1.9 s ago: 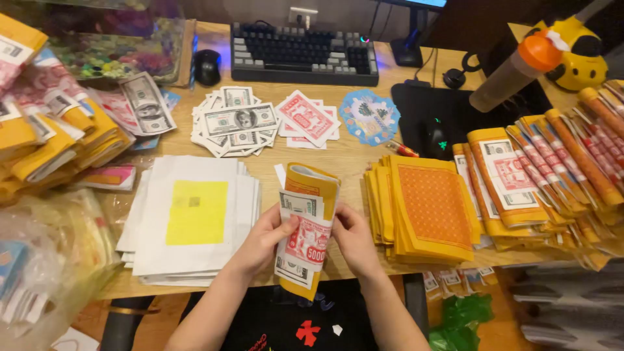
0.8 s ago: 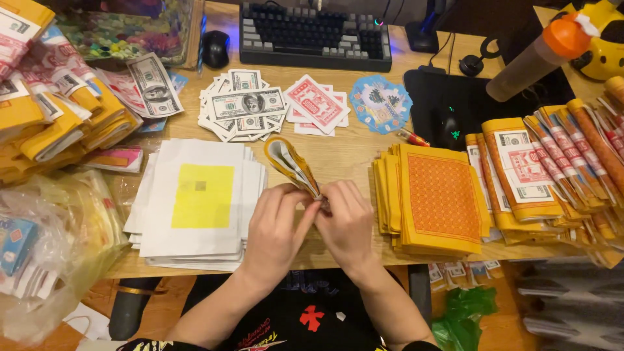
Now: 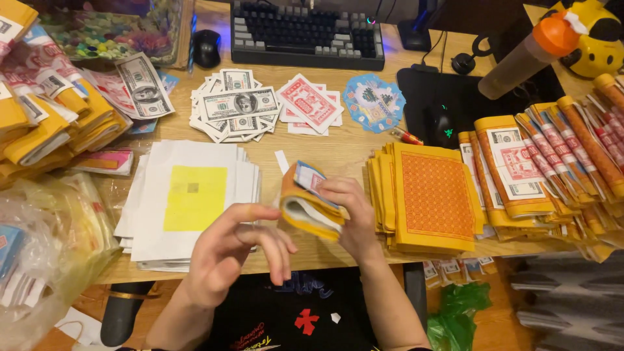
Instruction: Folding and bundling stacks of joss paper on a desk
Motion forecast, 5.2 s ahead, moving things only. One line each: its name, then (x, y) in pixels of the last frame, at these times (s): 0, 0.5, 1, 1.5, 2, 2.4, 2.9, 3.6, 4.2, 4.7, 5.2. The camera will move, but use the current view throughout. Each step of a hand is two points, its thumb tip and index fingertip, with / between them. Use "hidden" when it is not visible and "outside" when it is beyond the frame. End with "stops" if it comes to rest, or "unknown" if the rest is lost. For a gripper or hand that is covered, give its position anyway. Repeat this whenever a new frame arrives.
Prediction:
yellow joss paper bundle with banknotes: (312, 200) (324, 183) (287, 177) (498, 123) (515, 146) (517, 153) stops
yellow joss sheets with orange pattern: (434, 195) (434, 195) (434, 195) (434, 195) (434, 195) (436, 195) (437, 192) (384, 195) (317, 181) (395, 164) (353, 168)
white joss sheet with yellow square: (196, 198) (196, 198) (196, 198) (196, 198) (196, 198) (196, 198) (197, 197) (271, 185) (268, 159) (349, 206) (345, 210)
left hand: (235, 263)/(278, 216) (297, 191)/(291, 152) (273, 175)/(275, 166) (187, 158)/(187, 141) (143, 172)/(154, 172) (152, 195)/(149, 182) (176, 202)/(136, 166) (235, 179)/(237, 157) (275, 196)/(290, 180) (308, 218)/(277, 164) (293, 209)/(301, 179)
right hand: (316, 215)/(321, 195) (333, 180)/(342, 163) (309, 213)/(310, 185) (507, 157)/(514, 140) (501, 142)/(512, 124) (488, 166)/(485, 186) (444, 184)/(462, 177) (409, 171)/(420, 149) (355, 168)/(377, 139) (370, 195)/(373, 176) (408, 202)/(396, 175)

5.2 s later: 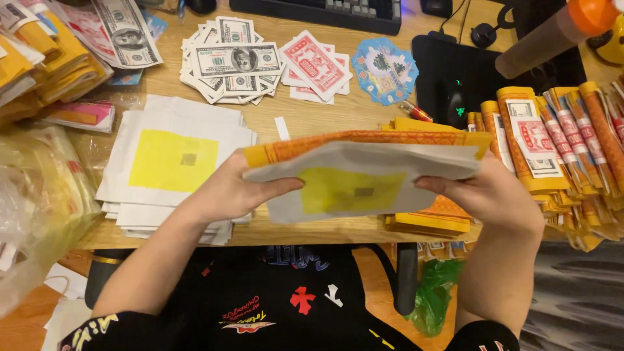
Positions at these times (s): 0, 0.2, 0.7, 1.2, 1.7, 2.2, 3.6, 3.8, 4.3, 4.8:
yellow joss sheets with orange pattern: (366, 144) (362, 201) (347, 204) (334, 171) (333, 153) (289, 150) (287, 126) (291, 138) (350, 154) (352, 152)
white joss sheet with yellow square: (353, 189) (294, 235) (374, 221) (354, 201) (335, 183) (318, 166) hidden hidden hidden hidden
blue joss banknote: (386, 71) (386, 71) (386, 71) (386, 71) (386, 71) (382, 67) (297, 139) (298, 143) (353, 161) (357, 156)
left hand: (298, 186)/(309, 152) (251, 187)/(311, 181) (336, 187)/(331, 176) (326, 174)/(320, 148) (323, 167)/(327, 156) (284, 154)/(290, 144) (274, 138)/(277, 120) (277, 145)/(285, 130) (309, 131)/(313, 106) (228, 72)/(237, 51)
right hand: (423, 186)/(412, 155) (427, 181)/(404, 179) (375, 155)/(355, 124) (337, 153)/(340, 135) (326, 157)/(320, 155) (394, 64)/(393, 63) (317, 131)/(316, 138) (313, 137)/(316, 142) (365, 151)/(370, 133) (367, 149)/(370, 129)

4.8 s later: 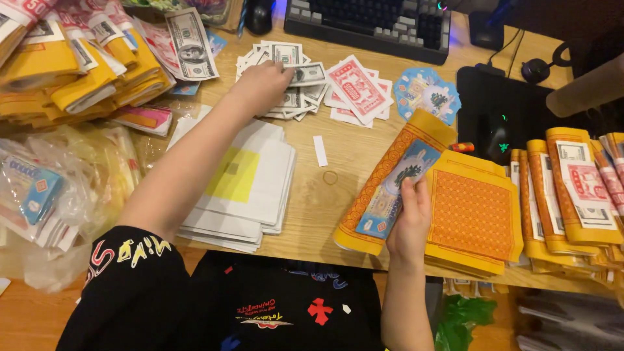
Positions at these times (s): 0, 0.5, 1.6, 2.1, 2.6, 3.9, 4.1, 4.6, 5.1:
yellow joss sheets with orange pattern: (392, 182) (387, 150) (284, 150) (289, 152) (328, 181) (247, 135) (263, 149) (332, 202) (326, 191)
blue joss banknote: (398, 188) (392, 160) (284, 154) (290, 155) (331, 150) (224, 106) (242, 118) (332, 177) (327, 168)
hundred-dollar joss note: (291, 75) (372, 108) hidden hidden hidden hidden hidden hidden hidden
red and white joss note: (357, 89) (357, 89) (349, 80) (389, 80) (356, 192) (254, 147) (272, 164) (336, 212) (332, 200)
rubber band: (330, 177) (330, 177) (330, 177) (330, 177) hidden (330, 180) (332, 187) (355, 191) (385, 197)
left hand: (278, 92)/(289, 73) (354, 142)/(369, 137) (283, 155)/(283, 143) (284, 154)/(288, 134) (327, 165)/(330, 150) (235, 141)/(251, 133) (254, 150)/(272, 144) (327, 188)/(338, 180) (321, 181)/(331, 168)
right hand: (407, 182)/(412, 162) (399, 150)/(403, 133) (353, 110)/(351, 86) (397, 87)/(414, 53) (364, 188)/(350, 157) (330, 181)/(332, 158) (331, 189)/(331, 185) (349, 198)/(346, 195) (394, 204)/(379, 173)

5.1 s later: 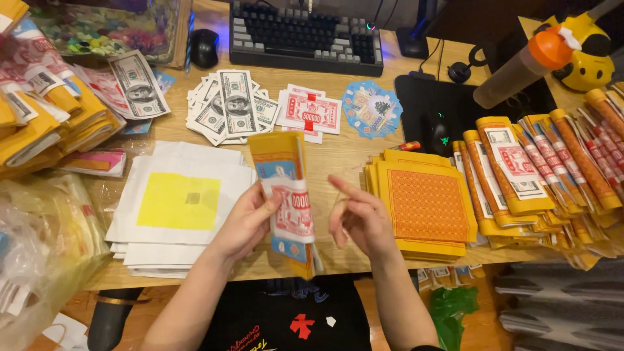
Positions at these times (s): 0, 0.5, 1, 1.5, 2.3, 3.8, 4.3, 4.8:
yellow joss sheets with orange pattern: (286, 203) (304, 193) (294, 159) (275, 171) (307, 166) (478, 124) (534, 157) (507, 156)
blue joss banknote: (281, 180) (307, 188) (294, 163) (301, 158) (313, 149) (456, 107) hidden hidden
hundred-dollar joss note: hidden hidden hidden hidden hidden hidden (523, 126) (505, 133)
red and white joss note: (292, 210) (306, 213) hidden hidden (310, 187) (487, 138) (527, 149) (505, 154)
left hand: (279, 194)/(287, 180) (295, 200)/(287, 174) (314, 183)/(308, 185) (303, 197)/(322, 204) (296, 155)/(302, 151) (258, 168)/(260, 150) (177, 174)/(178, 163) (174, 196)/(152, 178)
right hand: (349, 203)/(331, 178) (310, 198)/(315, 182) (320, 181)/(321, 183) (308, 171)/(308, 165) (343, 166)/(330, 158) (476, 173)/(468, 154) (508, 173)/(523, 159) (437, 243)/(421, 200)

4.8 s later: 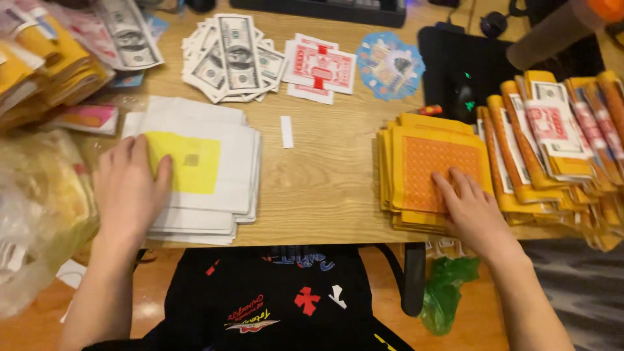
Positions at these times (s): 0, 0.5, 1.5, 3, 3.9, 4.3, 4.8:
yellow joss sheets with orange pattern: (441, 175) (441, 177) (456, 161) (371, 124) (339, 232) (324, 175) (324, 153)
white joss sheet with yellow square: (181, 163) (184, 168) (277, 139) (354, 187) (376, 235) (359, 206) (342, 177)
left hand: (168, 162)/(144, 141) (197, 151)/(203, 126) (236, 114)/(249, 100) (299, 170)/(297, 140) (343, 195)/(347, 187) (312, 154)/(314, 138) (322, 145)/(317, 136)
right hand: (449, 221)/(437, 174) (461, 216)/(427, 176) (473, 163)/(495, 140) (420, 174)/(432, 141) (373, 184)/(355, 190) (342, 155)/(342, 123) (329, 152)/(325, 135)

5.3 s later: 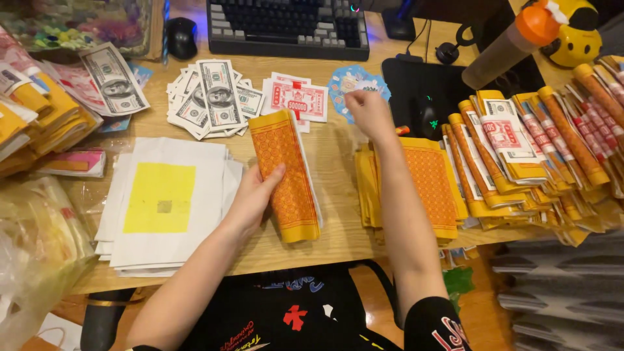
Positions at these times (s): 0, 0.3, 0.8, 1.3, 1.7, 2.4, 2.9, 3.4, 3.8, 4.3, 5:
yellow joss sheets with orange pattern: (285, 175) (289, 182) (288, 185) (277, 178) (280, 169) (321, 159) (317, 160) (319, 137) (293, 143) (198, 146) (206, 154)
blue joss banknote: (357, 88) (354, 90) (352, 84) (357, 62) (281, 158) (323, 155) (321, 155) (326, 135) (291, 140) (191, 143) (190, 147)
hundred-dollar joss note: (220, 95) (220, 95) (220, 95) (220, 95) (220, 95) (220, 77) (218, 77) (287, 131) hidden hidden hidden
red and white joss note: (296, 99) (296, 99) (296, 99) (296, 99) (296, 99) (296, 99) (296, 99) (296, 99) (293, 99) (289, 98) (292, 86)
left hand: (283, 165)/(285, 158) (288, 170)/(290, 161) (286, 170)/(290, 162) (273, 160)/(277, 155) (272, 157)/(272, 142) (244, 81)/(232, 84) (240, 89)/(220, 87) (289, 134)/(303, 121) (284, 151)/(283, 132) (199, 150)/(194, 141) (204, 154)/(204, 145)
right hand: (347, 99)/(345, 97) (372, 97)/(353, 85) (367, 104)/(362, 88) (373, 73)/(375, 70) (299, 162)/(304, 167) (334, 148)/(337, 136) (328, 148)/(329, 138) (329, 129)/(329, 115) (300, 139)/(307, 120) (299, 120)/(293, 92) (305, 95)/(307, 87)

